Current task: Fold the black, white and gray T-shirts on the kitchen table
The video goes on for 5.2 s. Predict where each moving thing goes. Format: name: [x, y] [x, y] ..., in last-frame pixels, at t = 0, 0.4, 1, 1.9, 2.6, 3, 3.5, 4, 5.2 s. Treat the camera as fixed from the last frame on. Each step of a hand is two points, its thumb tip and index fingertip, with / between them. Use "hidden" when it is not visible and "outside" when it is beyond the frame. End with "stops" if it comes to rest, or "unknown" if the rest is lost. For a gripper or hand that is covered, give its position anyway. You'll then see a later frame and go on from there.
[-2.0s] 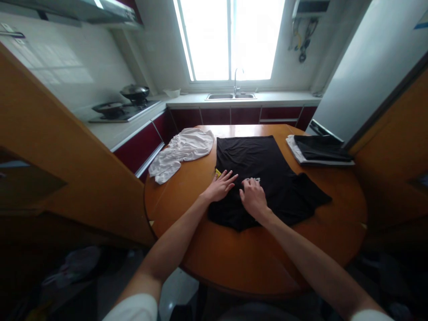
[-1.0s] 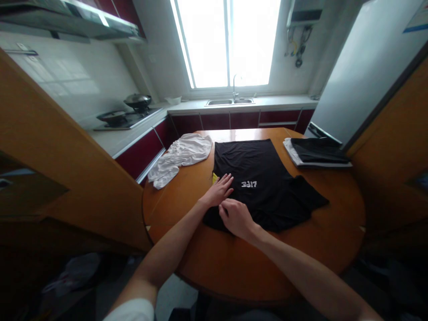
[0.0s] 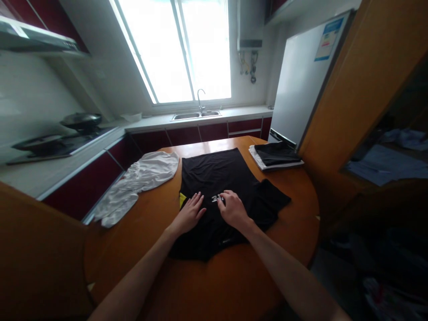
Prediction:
left hand: [205, 208]/[205, 196] [206, 209]/[205, 196] [202, 206]/[203, 195] [206, 208]/[207, 197] [206, 209]/[203, 195] [206, 206]/[206, 194] [206, 205]/[207, 194] [207, 208]/[211, 197] [238, 207]/[238, 210]
right hand: [219, 199]/[218, 197] [217, 203]/[217, 200] [213, 206]/[214, 201] [216, 205]/[216, 200] [220, 203]/[217, 200] unknown

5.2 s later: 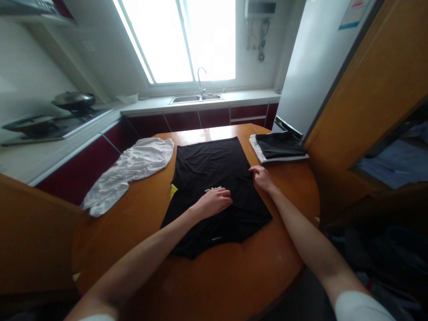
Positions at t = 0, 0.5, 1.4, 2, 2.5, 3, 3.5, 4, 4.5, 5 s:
left hand: [231, 204]/[232, 206] [230, 194]/[232, 196] [201, 169]/[203, 169] [192, 202]/[189, 189] [192, 201]/[190, 188] [186, 203]/[188, 192] [166, 264]/[174, 258] [153, 252]/[183, 236] [158, 248]/[170, 245] [153, 256]/[167, 252]
right hand: [256, 172]/[248, 171] [253, 170]/[248, 167] [246, 172]/[247, 164] [233, 186]/[236, 175] [232, 186]/[235, 174] [233, 183]/[231, 176] [256, 229]/[249, 226] [266, 222]/[249, 220] [265, 222]/[258, 223] [269, 227]/[263, 229]

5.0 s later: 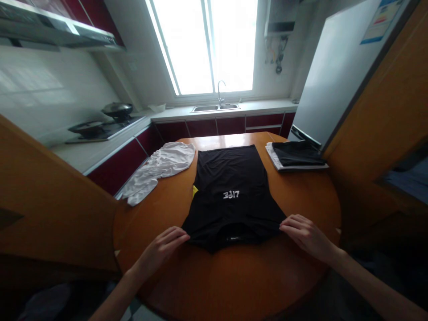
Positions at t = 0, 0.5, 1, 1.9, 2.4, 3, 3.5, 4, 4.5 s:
black T-shirt with white and yellow print: [232, 193] [236, 214] [232, 198] [231, 194] [231, 193] [228, 205] stops
left hand: [180, 243]/[191, 241] [175, 261]/[184, 263] [195, 203]/[196, 202] [193, 196]/[193, 191] [192, 238]/[189, 237] [174, 247]/[171, 251] [178, 244]/[174, 247] [174, 227]/[174, 228] [188, 203]/[186, 202]
right hand: [286, 231]/[279, 232] [302, 241]/[302, 248] [264, 193]/[265, 194] [261, 180]/[262, 180] [280, 214]/[282, 216] [285, 238]/[286, 244] [279, 232]/[282, 241] [278, 217]/[282, 224] [273, 201]/[272, 201]

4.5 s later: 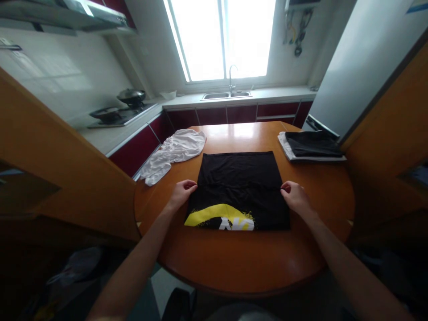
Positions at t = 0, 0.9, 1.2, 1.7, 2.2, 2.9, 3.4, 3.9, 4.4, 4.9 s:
black T-shirt with white and yellow print: [239, 191] [238, 190] [238, 190] [238, 190] [238, 190] [238, 191] [238, 191] [235, 212] stops
left hand: [199, 186]/[197, 185] [217, 204]/[217, 189] [222, 199]/[221, 185] [226, 204]/[227, 189] [230, 203]/[233, 189] [188, 224]/[194, 222] [187, 224]/[193, 222] [161, 241]/[168, 240] [193, 197]/[193, 198] [196, 189]/[196, 191]
right hand: [282, 190]/[281, 190] [260, 210]/[263, 194] [259, 200]/[262, 186] [254, 202]/[257, 188] [248, 199]/[249, 186] [284, 226]/[277, 220] [286, 224]/[279, 223] [313, 240]/[307, 240] [267, 180]/[267, 183] [266, 178]/[265, 181]

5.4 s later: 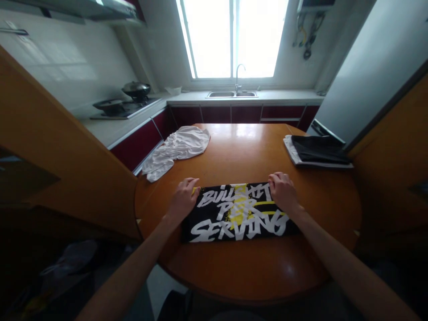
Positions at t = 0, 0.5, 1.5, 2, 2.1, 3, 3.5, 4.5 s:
left hand: [202, 186]/[202, 179] [231, 203]/[232, 189] [191, 201]/[193, 194] [179, 242]/[178, 244] [176, 244]/[175, 246] [187, 211]/[192, 204] [203, 198]/[202, 189] [222, 218]/[227, 209]
right hand: [269, 180]/[266, 177] [251, 194]/[255, 181] [260, 190]/[261, 179] [254, 196]/[254, 188] [254, 197]/[254, 188] [253, 197]/[254, 184] [252, 196]/[255, 184] [279, 183]/[281, 178]

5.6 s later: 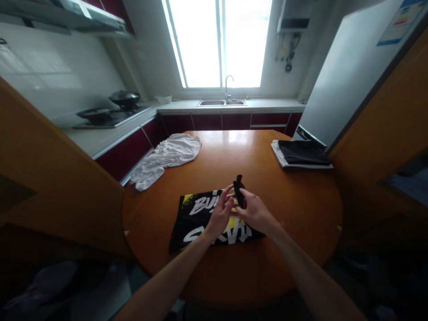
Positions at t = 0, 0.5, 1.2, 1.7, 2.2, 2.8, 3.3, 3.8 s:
black T-shirt with white and yellow print: [217, 218] [217, 218] [202, 222] stops
left hand: [234, 197]/[235, 187] [238, 209]/[237, 189] [188, 217]/[189, 204] [185, 216]/[187, 202] [203, 212]/[202, 196] unknown
right hand: [236, 208]/[233, 193] [254, 202]/[250, 200] [235, 243]/[219, 231] [230, 246]/[217, 235] [215, 203]/[216, 188] [212, 224]/[211, 207] [223, 204]/[221, 196] [225, 206]/[227, 199]

